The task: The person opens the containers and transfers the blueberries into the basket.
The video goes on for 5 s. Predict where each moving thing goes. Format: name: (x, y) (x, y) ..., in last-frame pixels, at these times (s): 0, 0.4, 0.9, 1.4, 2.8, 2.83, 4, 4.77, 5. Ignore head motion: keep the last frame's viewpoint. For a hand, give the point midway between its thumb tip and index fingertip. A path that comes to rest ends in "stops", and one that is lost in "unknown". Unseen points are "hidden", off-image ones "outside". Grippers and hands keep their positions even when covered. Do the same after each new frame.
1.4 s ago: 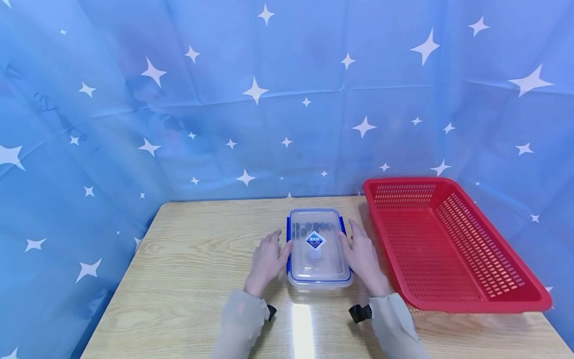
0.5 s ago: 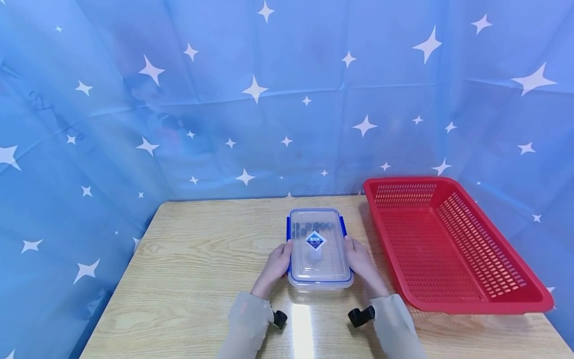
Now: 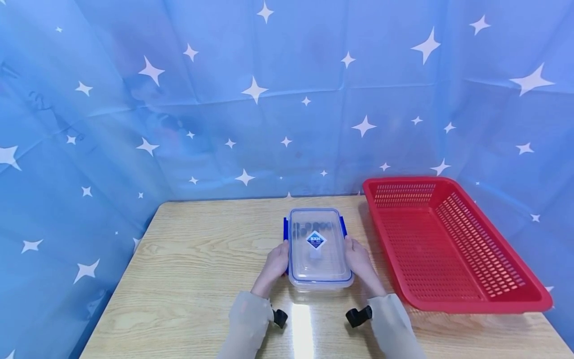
clear plastic lid with blue trim: (318, 245) (318, 245) (318, 245) (318, 245) (318, 247) (318, 247) (301, 236) (265, 241) (252, 247)
left hand: (297, 248) (294, 251) (295, 252) (295, 252) (300, 248) (300, 248) (281, 237) (245, 244) (231, 248)
right hand: (356, 240) (355, 242) (355, 241) (353, 239) (351, 245) (350, 245) (334, 235) (300, 239) (285, 246)

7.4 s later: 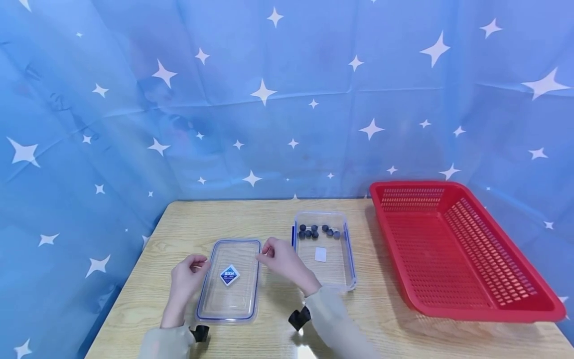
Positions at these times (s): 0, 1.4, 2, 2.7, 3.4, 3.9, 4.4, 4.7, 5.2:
blueberry: (315, 235) (315, 235) (315, 235) (315, 236) (315, 233) (316, 220) (327, 206) (340, 198) (369, 193)
left hand: (214, 262) (301, 244) (303, 250) stops
right hand: (267, 256) (317, 221) (319, 227) (322, 235) (322, 233) (322, 218) (334, 203) (348, 195) (378, 188)

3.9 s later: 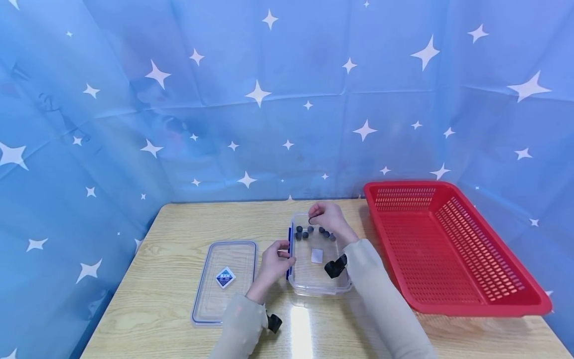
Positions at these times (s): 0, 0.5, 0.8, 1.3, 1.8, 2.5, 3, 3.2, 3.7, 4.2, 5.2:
blueberry: (312, 220) (322, 206) (335, 198) (363, 192) (378, 204) (394, 216) (395, 225) (390, 229) hidden hidden hidden
right hand: (318, 218) (330, 203) (343, 195) (372, 188) unknown

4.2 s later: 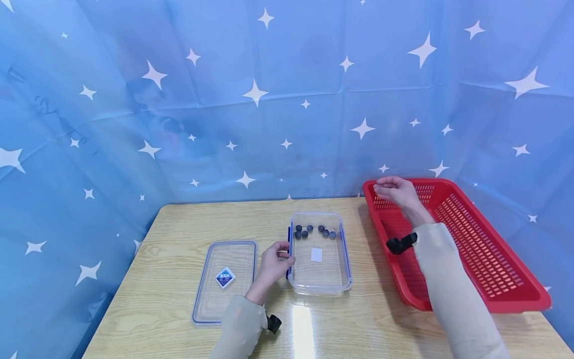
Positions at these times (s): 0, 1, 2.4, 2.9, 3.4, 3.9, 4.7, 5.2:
blueberry: (305, 234) (305, 234) (305, 234) (305, 234) (304, 238) (303, 234) (306, 224) (315, 207)
right hand: (385, 184) (338, 190) (311, 224) (312, 227) (312, 234) (310, 237) (313, 221) (323, 204)

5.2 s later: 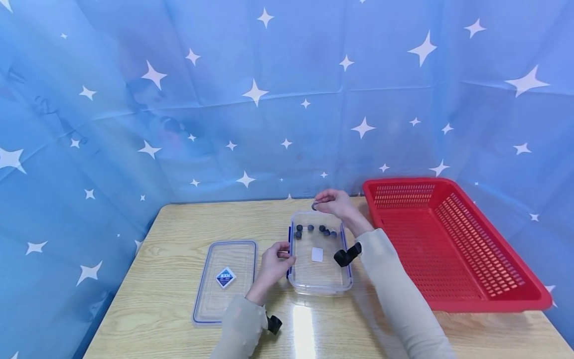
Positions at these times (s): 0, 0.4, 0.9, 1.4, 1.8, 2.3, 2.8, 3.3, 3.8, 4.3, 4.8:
blueberry: (315, 206) (327, 197) (351, 187) (376, 186) (395, 187) (416, 188) (423, 200) (419, 206) (418, 209) hidden hidden
right hand: (323, 203) (336, 193) (359, 186) (385, 183) (406, 182) (429, 186) (436, 196) (432, 202) (428, 205) (426, 202) (408, 191)

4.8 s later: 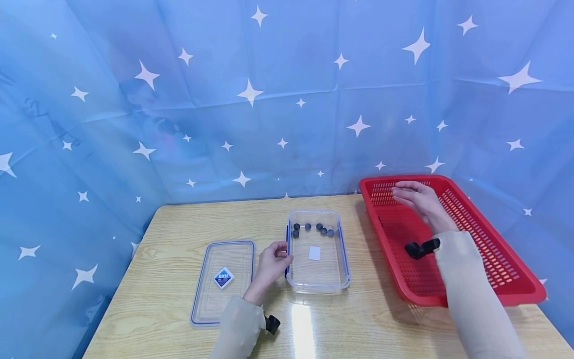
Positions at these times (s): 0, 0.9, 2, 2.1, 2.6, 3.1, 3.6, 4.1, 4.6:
right hand: (404, 188) (352, 186) (313, 209) (311, 211) (305, 220) (304, 226) (305, 231) (305, 235) (302, 236)

